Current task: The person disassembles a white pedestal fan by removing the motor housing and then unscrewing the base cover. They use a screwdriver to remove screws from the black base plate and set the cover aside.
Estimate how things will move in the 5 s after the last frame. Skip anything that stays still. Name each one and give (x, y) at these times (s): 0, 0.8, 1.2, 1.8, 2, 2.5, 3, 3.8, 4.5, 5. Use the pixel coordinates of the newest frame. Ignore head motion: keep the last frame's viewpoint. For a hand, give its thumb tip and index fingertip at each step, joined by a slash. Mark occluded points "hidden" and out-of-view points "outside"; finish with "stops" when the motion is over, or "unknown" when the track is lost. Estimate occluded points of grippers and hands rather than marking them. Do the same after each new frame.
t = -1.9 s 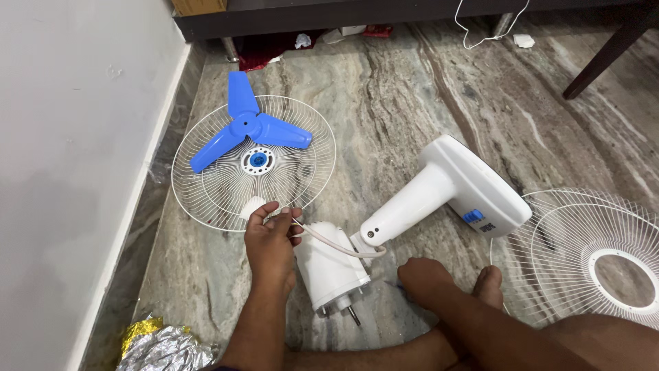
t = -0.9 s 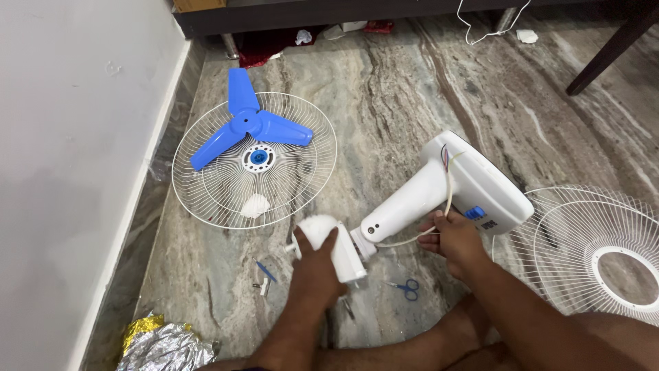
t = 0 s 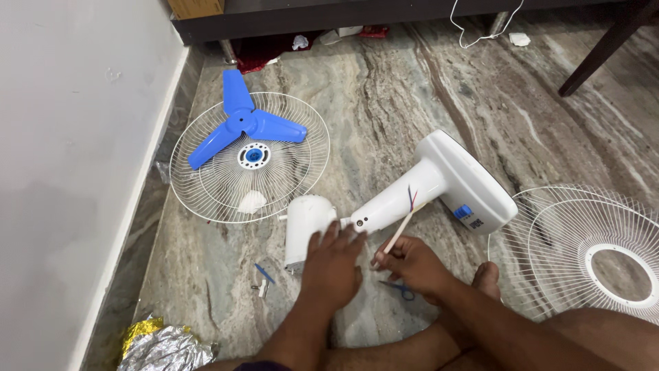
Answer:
white sleeved fan cable: (388, 247) (429, 210) (433, 205) (451, 198) (457, 195) (446, 210) (378, 260) (361, 265) (351, 263) (348, 260)
left hand: (355, 272)/(361, 234) (337, 274)/(351, 237) (332, 268)/(349, 237) (331, 268)/(349, 237) (332, 269)/(350, 237) (337, 275)/(351, 241) (374, 275)/(371, 264) (369, 274)/(356, 277) (355, 284)/(346, 283) (346, 265)/(348, 277)
right hand: (377, 254)/(376, 259) (437, 199)/(433, 205) (447, 190)/(442, 198) (476, 179)/(469, 193) (483, 173)/(476, 188) (467, 181)/(459, 193) (373, 252)/(373, 265) (362, 255)/(362, 264) (358, 248)/(358, 253) (363, 238)/(363, 249)

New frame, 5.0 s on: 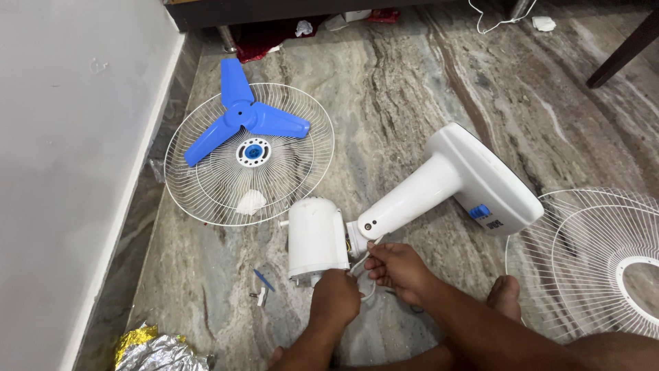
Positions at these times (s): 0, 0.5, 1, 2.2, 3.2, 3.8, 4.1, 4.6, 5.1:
white fan body with motor and base: (412, 199) (412, 199) (412, 199) (412, 199) (407, 185) (403, 183) (395, 177) stops
white sleeved fan cable: (355, 269) (360, 270) (363, 260) (378, 257) (389, 240) (379, 242) (383, 236) stops
left hand: (353, 275)/(355, 287) (355, 276)/(360, 283) (366, 272)/(359, 265) (379, 278)/(373, 264) (336, 266)/(326, 226) (335, 264)/(328, 228) (338, 268)/(330, 230) stops
right hand: (371, 245)/(372, 258) (382, 241)/(379, 246) (375, 244)/(375, 257) (379, 239)/(385, 251) (392, 234)/(389, 239) (383, 225)/(384, 232) (387, 221)/(386, 226) (391, 228)/(386, 234) (390, 222)/(389, 221)

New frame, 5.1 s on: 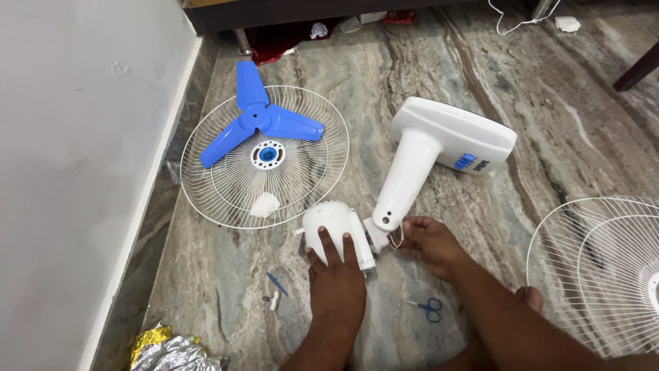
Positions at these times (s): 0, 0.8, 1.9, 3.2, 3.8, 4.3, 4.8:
white fan body with motor and base: (407, 180) (406, 180) (404, 178) (402, 178) (402, 173) (419, 177) (420, 195)
left hand: (351, 276)/(343, 234) (350, 274)/(343, 236) (348, 276)/(342, 237) (347, 275)/(342, 236) (365, 268)/(304, 228) (362, 267)/(305, 225) (356, 249)/(294, 245)
right hand: (405, 227)/(404, 226) (398, 238)/(400, 230) (398, 229)/(402, 224) (406, 216)/(401, 213) (476, 154)/(508, 129) (492, 171)/(529, 161) (506, 220)/(523, 213)

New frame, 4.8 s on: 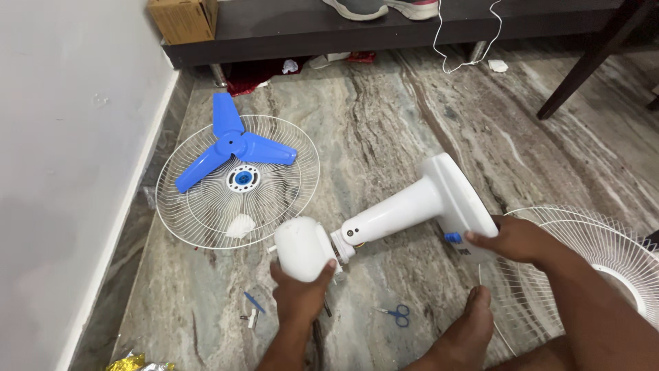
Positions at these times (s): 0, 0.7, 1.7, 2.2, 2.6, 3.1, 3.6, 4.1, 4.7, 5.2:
white fan body with motor and base: (391, 215) (418, 201) (441, 175) (399, 186) (393, 187) (376, 185) stops
small blue screwdriver: (254, 302) (254, 302) (254, 302) (254, 302) (254, 302) (256, 298) (257, 295) (308, 289) (394, 279) (437, 253)
left hand: (332, 269)/(272, 268) (336, 262)/(307, 239) (345, 269)/(319, 244) (350, 272)/(319, 232) (335, 275)/(324, 237) (265, 288)/(251, 276) (256, 307)/(254, 310) (277, 303)/(268, 309) (388, 299)/(388, 300) (324, 253)/(284, 220)
right hand: (468, 235)/(483, 228) (491, 224)/(501, 224) (453, 219)/(475, 214) (428, 272)/(423, 257) (437, 251)/(447, 254) (415, 299)/(426, 287) (408, 309)/(411, 287) (402, 308)/(403, 289) (393, 271)/(383, 276) (435, 248)/(424, 249)

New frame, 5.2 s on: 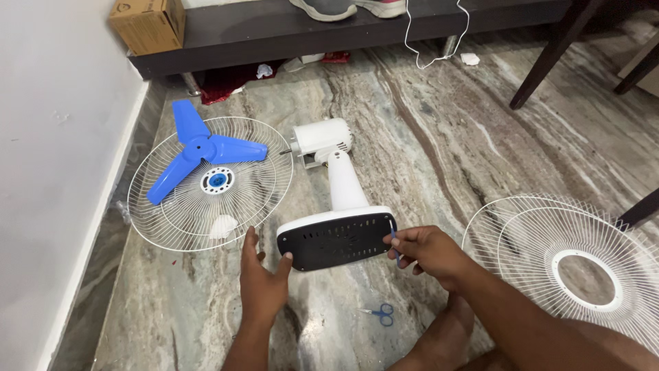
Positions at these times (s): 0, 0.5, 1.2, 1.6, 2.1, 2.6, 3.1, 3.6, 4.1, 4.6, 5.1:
white fan body with motor and base: (345, 185) (346, 186) (334, 193) stops
small blue screwdriver: (395, 244) (396, 238) (378, 251) (375, 253) (372, 254) (373, 251) (372, 251) (369, 254) (368, 251) (371, 250) (365, 256)
left hand: (289, 255)/(249, 226) (290, 252)/(278, 231) (271, 255)/(268, 232) (288, 258)/(278, 218) (324, 268)/(321, 222) (324, 269)/(320, 224) (326, 270)/(321, 221) (326, 269)/(319, 222) (319, 274)/(314, 218) stops
right hand: (396, 242)/(387, 244) (395, 239)/(388, 243) (379, 250)/(375, 255) (374, 251)/(371, 255) (373, 251)/(370, 257) (373, 249)/(371, 256) (371, 250)/(371, 257) (372, 250)/(363, 251) (370, 249)/(366, 254) (369, 248)/(371, 253) (362, 256)/(368, 261)

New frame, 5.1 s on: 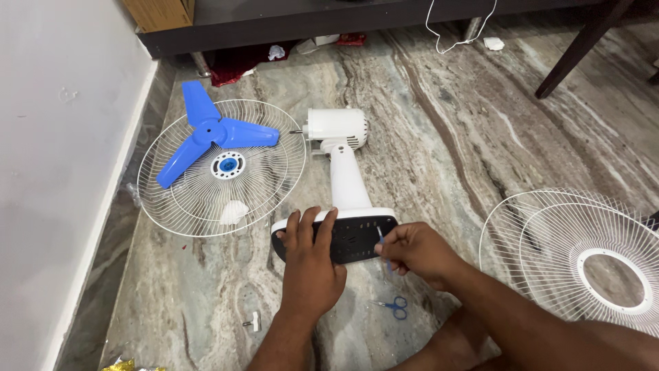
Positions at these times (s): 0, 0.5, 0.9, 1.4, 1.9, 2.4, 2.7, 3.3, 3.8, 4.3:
small blue screwdriver: (384, 249) (385, 248) (385, 250) (369, 260) (372, 280) (386, 247) (391, 243) stops
left hand: (336, 266)/(333, 211) (333, 266)/(328, 208) (332, 267)/(326, 207) (369, 253)/(364, 264) (362, 251)/(364, 257) (301, 227)/(265, 198) (297, 240)/(275, 208) (302, 240)/(276, 205) (376, 221)/(370, 183) (385, 220)/(376, 202)
right hand: (379, 249)/(384, 254) (388, 243)/(376, 241) (386, 248)/(378, 249) (372, 268)/(374, 270) (379, 267)/(370, 272) (389, 247)/(384, 249) (390, 242)/(388, 244) (390, 238)/(389, 243) (387, 237)/(386, 241) (390, 232)/(388, 243)

